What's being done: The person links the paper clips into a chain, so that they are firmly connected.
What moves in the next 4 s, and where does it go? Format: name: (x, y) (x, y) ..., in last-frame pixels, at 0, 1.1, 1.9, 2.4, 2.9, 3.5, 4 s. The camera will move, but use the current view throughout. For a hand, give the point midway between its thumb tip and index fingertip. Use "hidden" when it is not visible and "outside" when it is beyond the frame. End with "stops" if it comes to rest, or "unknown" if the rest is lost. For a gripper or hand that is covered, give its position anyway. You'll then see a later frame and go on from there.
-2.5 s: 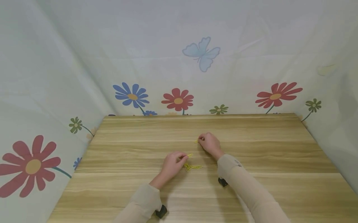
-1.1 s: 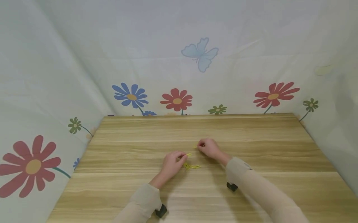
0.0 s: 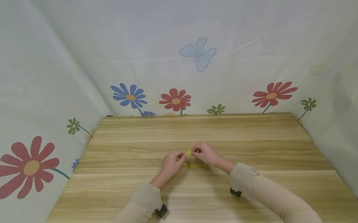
yellow paper clip chain: (189, 165) (188, 165) (189, 165) (189, 165) (189, 165) (185, 164) (178, 162)
left hand: (183, 154) (181, 156) (184, 155) (187, 154) (185, 153) (173, 145) (163, 142)
right hand: (188, 153) (191, 151) (190, 151) (190, 151) (190, 151) (196, 151) (198, 156)

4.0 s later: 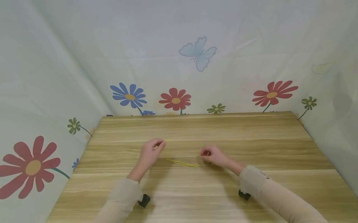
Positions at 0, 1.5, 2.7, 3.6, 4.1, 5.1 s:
left hand: (163, 142) (165, 151) (168, 153) (169, 154) stops
right hand: (198, 156) (193, 163) (192, 164) (192, 164) (193, 160) (194, 152)

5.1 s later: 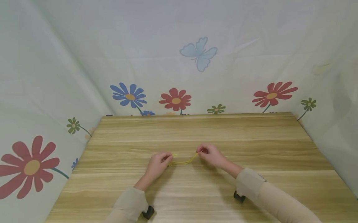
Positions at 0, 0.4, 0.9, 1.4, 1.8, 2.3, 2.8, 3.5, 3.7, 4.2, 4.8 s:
yellow paper clip chain: (182, 163) (183, 163) (184, 164) (185, 164) (186, 165) (188, 167) stops
left hand: (170, 155) (171, 156) (171, 156) (171, 156) (171, 156) (172, 156) (175, 156) (182, 157) stops

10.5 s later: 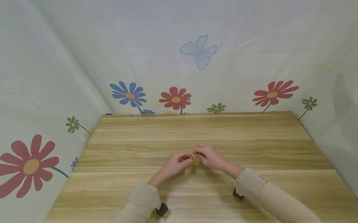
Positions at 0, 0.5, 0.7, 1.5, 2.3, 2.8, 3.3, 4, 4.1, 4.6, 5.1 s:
left hand: (189, 157) (189, 158) (188, 158) (186, 156) (187, 158) (187, 156) (186, 156) (185, 156) (185, 156) (186, 157) (184, 151)
right hand: (190, 154) (191, 154) (190, 154) (192, 154) (192, 154) (192, 153) (194, 151) (198, 154) (199, 156) (199, 158) (196, 150)

